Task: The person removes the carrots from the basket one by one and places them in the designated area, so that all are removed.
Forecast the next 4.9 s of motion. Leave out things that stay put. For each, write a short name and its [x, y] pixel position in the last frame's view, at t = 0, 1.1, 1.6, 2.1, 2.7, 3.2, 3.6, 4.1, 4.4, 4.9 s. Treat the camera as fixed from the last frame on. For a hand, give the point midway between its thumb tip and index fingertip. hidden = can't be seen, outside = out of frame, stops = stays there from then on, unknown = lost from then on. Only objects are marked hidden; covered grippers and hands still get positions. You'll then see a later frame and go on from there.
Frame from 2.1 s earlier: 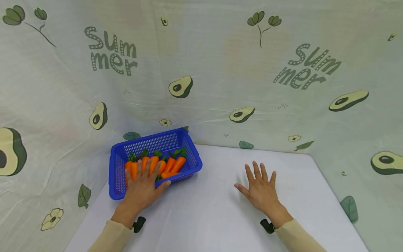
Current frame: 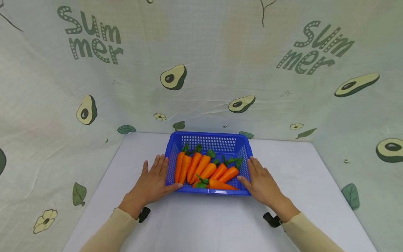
orange toy carrot: [220, 185] [220, 185] [220, 185] [220, 184] [219, 182] [223, 167] [233, 156] [263, 145] [271, 150] [271, 157]
right hand: [246, 170] [228, 165] [217, 181] [219, 184] [214, 181] [216, 158] [230, 146] [265, 134] [275, 140] [273, 148]

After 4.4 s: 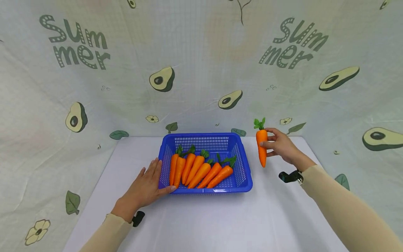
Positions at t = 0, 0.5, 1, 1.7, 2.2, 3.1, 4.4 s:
orange toy carrot: [262, 146] [263, 153] [257, 157] [254, 160] [254, 161] [254, 161] [251, 158]
right hand: [265, 136] [264, 145] [259, 150] [256, 154] [257, 154] [257, 155] [262, 151]

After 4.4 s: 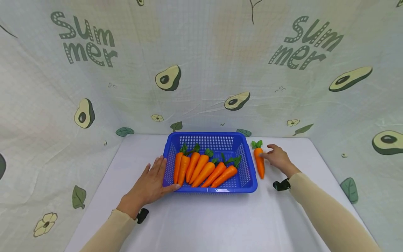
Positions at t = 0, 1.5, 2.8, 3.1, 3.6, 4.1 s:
right hand: [268, 152] [208, 152] [223, 162] [222, 162] [199, 160] [183, 158]

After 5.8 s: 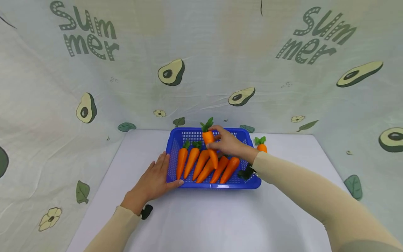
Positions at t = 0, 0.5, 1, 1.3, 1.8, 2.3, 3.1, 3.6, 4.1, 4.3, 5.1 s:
orange toy carrot: [211, 148] [229, 144] [243, 143] [251, 142] [268, 140] [279, 143] [280, 152] [279, 157] [278, 160] stops
right hand: [208, 138] [227, 134] [242, 132] [250, 131] [266, 129] [278, 133] [280, 143] [279, 148] [277, 152] stops

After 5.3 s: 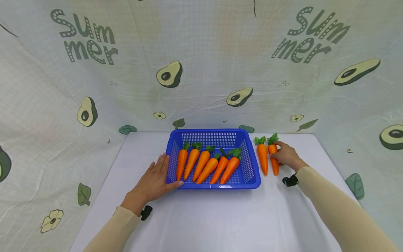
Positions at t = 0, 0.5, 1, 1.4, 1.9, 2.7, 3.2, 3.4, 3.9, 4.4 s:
right hand: [276, 151] [276, 151] [279, 149] [277, 138] [247, 131] [205, 140] [197, 147] [195, 150] [195, 150] [185, 149]

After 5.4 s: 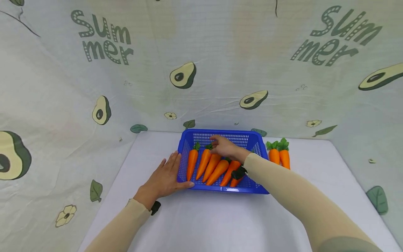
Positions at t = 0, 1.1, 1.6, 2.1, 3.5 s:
orange toy carrot: [204, 162] [198, 169] stops
orange toy carrot: [212, 165] [212, 165] [202, 166] [193, 167] [201, 160]
orange toy carrot: [219, 171] [216, 171] [210, 171] [204, 173] [217, 173]
right hand: [210, 146] [215, 156] [204, 154] [189, 158] [196, 154]

